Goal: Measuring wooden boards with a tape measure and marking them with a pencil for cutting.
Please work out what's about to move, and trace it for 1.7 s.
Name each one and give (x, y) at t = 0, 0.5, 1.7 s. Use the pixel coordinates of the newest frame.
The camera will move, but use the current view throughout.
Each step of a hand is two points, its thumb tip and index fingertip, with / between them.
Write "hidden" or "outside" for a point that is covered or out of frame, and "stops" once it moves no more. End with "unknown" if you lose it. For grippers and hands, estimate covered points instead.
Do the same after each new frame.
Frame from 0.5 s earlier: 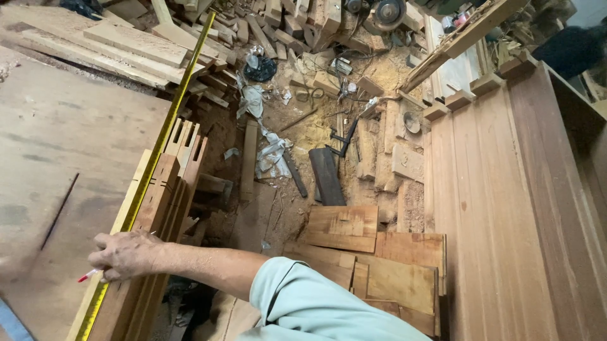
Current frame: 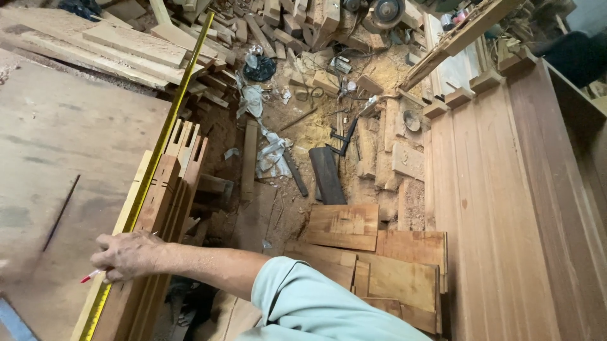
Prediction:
yellow tape measure: (141, 196) (147, 214) (91, 323)
red and white pencil: (93, 275) hidden (107, 257)
right hand: (106, 281)/(107, 268) (118, 273)/(121, 260) (120, 267)/(118, 262)

